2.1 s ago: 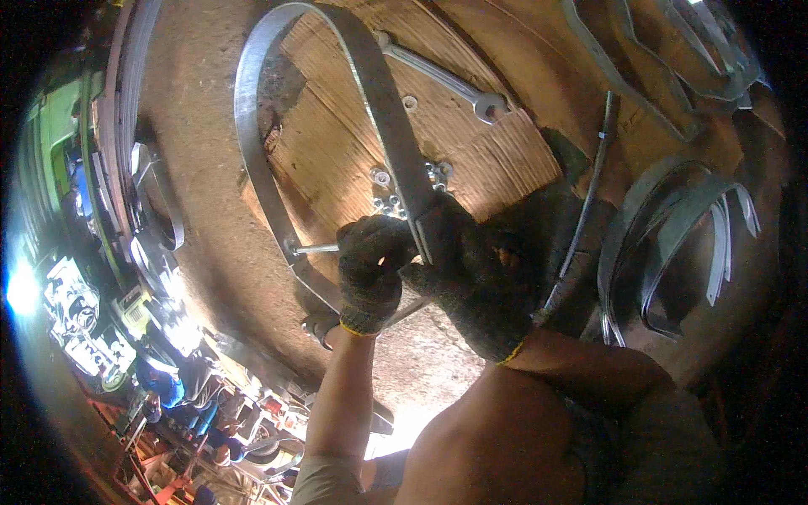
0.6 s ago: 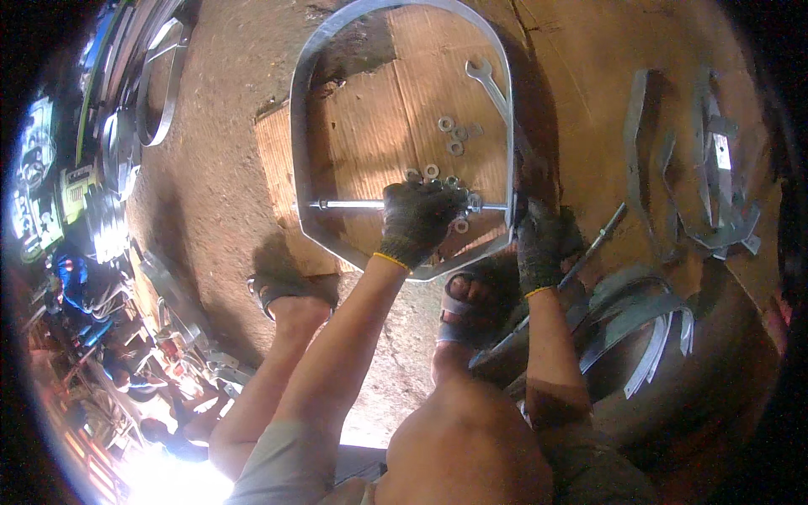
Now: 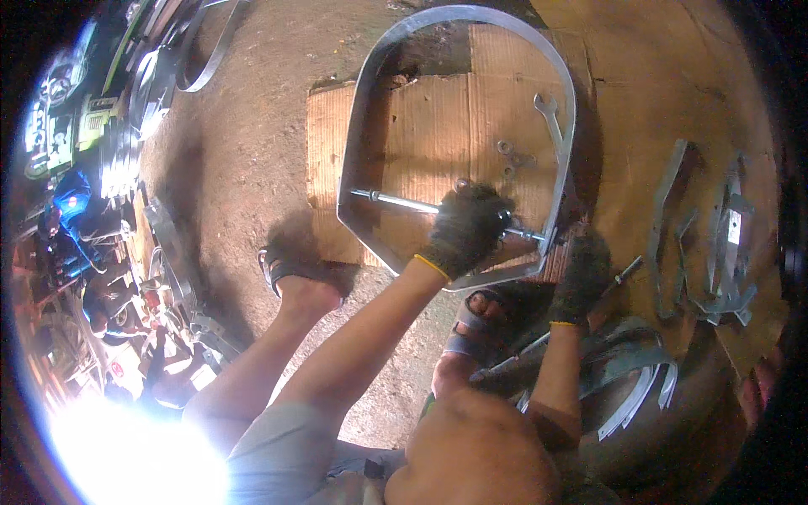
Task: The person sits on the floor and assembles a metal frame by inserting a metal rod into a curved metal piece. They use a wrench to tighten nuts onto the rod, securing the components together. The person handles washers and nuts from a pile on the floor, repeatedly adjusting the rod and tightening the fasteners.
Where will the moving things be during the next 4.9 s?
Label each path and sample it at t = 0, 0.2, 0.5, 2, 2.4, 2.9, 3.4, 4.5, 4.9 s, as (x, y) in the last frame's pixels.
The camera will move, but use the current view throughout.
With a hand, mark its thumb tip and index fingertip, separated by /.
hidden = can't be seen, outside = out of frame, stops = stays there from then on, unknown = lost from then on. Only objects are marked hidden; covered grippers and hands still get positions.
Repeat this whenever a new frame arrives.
left hand: (506, 223)/(504, 214) (498, 179)/(499, 161) (508, 150)/(504, 144) (351, 212)/(351, 203) (353, 211)/(353, 207) (352, 205)/(357, 201) (362, 208)/(361, 200) (353, 203)/(357, 192) (339, 207)/(347, 206)
right hand: (577, 236)/(577, 231) (554, 203)/(555, 196) (521, 184)/(528, 181) (573, 236)/(567, 235) (566, 224)/(564, 240) (567, 237)/(571, 223) (566, 232)/(573, 213) (557, 240)/(562, 222) (574, 239)/(573, 230)

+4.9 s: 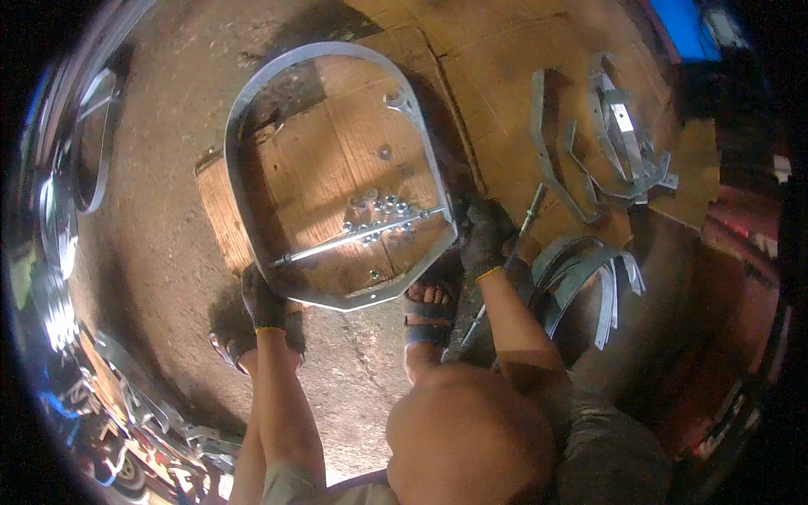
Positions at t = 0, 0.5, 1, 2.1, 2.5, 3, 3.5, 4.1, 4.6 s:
flat metal washer: hidden hidden hidden hidden (439, 237) hidden hidden (480, 176) hidden
left hand: (260, 266)/(266, 263) (259, 266)/(264, 263) (266, 265)/(273, 266) (262, 273)/(268, 271) (264, 309)/(289, 274) (278, 285)/(271, 277) (270, 271)/(271, 271) (263, 266)/(261, 263) (271, 267)/(274, 268)
right hand: (474, 203)/(470, 196) (451, 204)/(450, 196) (457, 186)/(456, 182) (470, 192)/(480, 185) (441, 233)/(432, 222) (451, 236)/(454, 224) (485, 185)/(487, 176) (484, 176)/(488, 169) (483, 178)/(481, 173)

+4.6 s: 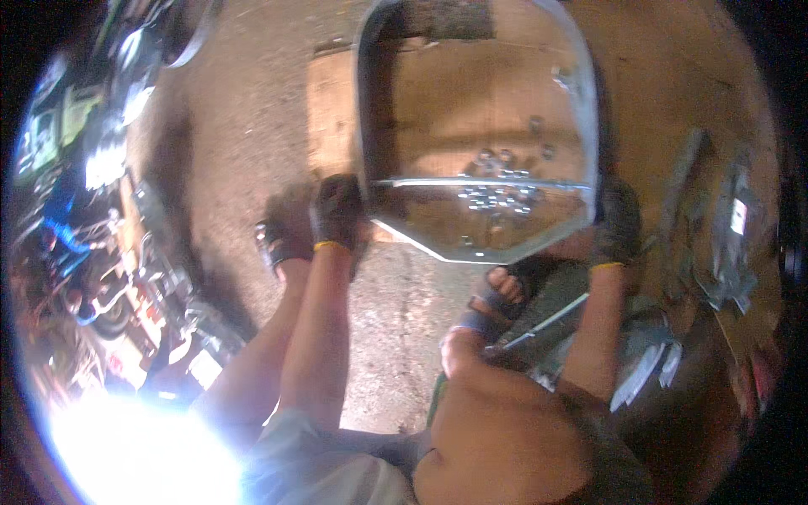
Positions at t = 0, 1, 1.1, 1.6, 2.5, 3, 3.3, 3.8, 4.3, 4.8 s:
left hand: (354, 185)/(357, 187) (359, 187)/(362, 180) (358, 186)/(360, 178) (355, 186)/(356, 177) (483, 174)/(478, 171) (446, 202)/(444, 186) (460, 266)/(443, 232) (478, 270)/(475, 253) (389, 216)/(368, 199) (354, 184)/(353, 171)
right hand: (604, 194)/(603, 188) (601, 192)/(600, 180) (598, 191)/(595, 178) (588, 178)/(585, 169) (561, 186)/(610, 169) (592, 237)/(604, 225) (622, 250)/(628, 240) (679, 312)/(678, 302) (659, 231)/(655, 218) (600, 200)/(602, 191)

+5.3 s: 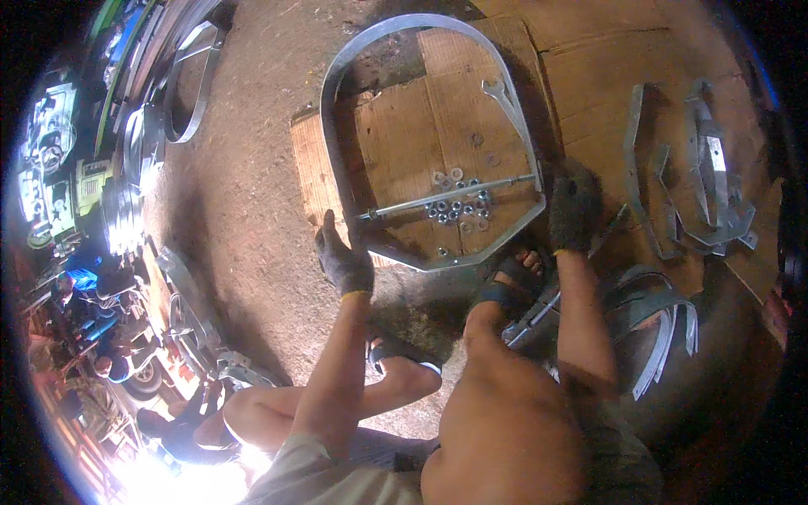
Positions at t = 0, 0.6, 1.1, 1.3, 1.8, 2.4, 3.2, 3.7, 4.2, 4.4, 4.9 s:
steel hex nut: hidden hidden (500, 219) (520, 224) (521, 229) (523, 232) (513, 232) (559, 181) (550, 172) (551, 171) hidden
left hand: (351, 227)/(329, 213) (472, 242)/(471, 234) (485, 232)/(478, 212) (486, 233)/(477, 213) (477, 229)/(481, 216) (517, 238)/(520, 231) (506, 240)/(520, 229) (506, 193)/(499, 172) (493, 191)/(495, 185) stops
right hand: (557, 174)/(559, 165) (486, 215)/(489, 199) (499, 224)/(501, 217) (516, 235)/(518, 224) (517, 238)/(520, 221) (528, 244)/(525, 221) (514, 244)/(516, 226) (560, 189)/(560, 175) (552, 177)/(547, 164) (552, 176)/(548, 163) (550, 164)/(551, 176)

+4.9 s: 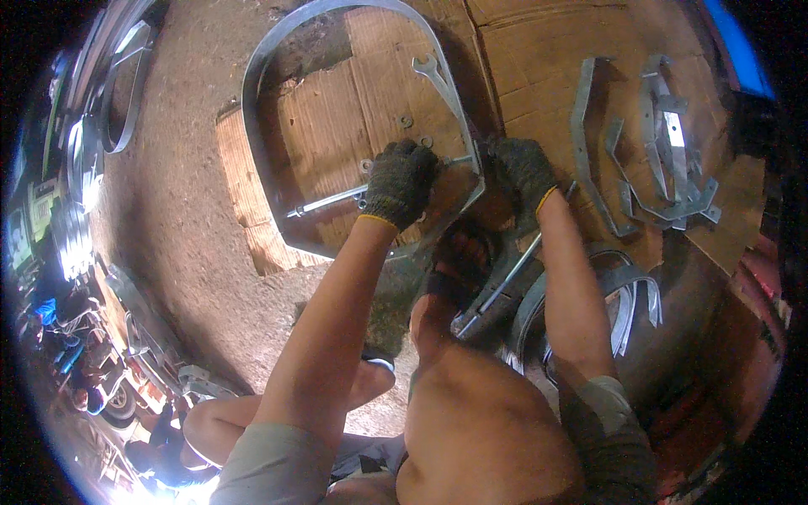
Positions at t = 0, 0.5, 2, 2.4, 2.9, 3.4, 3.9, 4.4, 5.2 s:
left hand: (430, 172)/(428, 168) (427, 174)/(426, 169) (424, 174)/(424, 169) (425, 175)/(423, 171) (423, 175)/(424, 171) (424, 174)/(425, 168) (412, 168)/(411, 156) (334, 223)/(409, 192) (394, 246)/(401, 241)
right hand: (488, 143)/(490, 156) (516, 132)/(505, 158) (509, 156)/(488, 151) (512, 155)/(495, 153) (512, 151)/(493, 148) (506, 158)/(492, 156) (461, 194)/(465, 168) (450, 244)/(440, 206) (398, 248)/(390, 232)

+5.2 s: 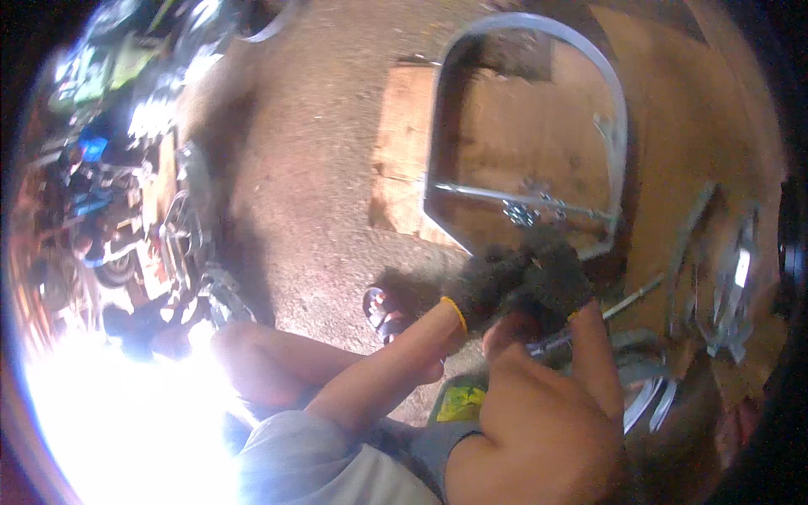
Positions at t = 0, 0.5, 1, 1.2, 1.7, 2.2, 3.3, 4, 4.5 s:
left hand: (522, 261)/(526, 259) (500, 242)/(508, 240) (407, 191)/(408, 186) (423, 183)/(428, 187) (419, 186)/(423, 189) (417, 184)/(417, 177) stops
right hand: (529, 264)/(526, 248) (507, 259)/(503, 239) (453, 178)/(461, 166) (466, 187)/(470, 176) (459, 194)/(464, 180) stops

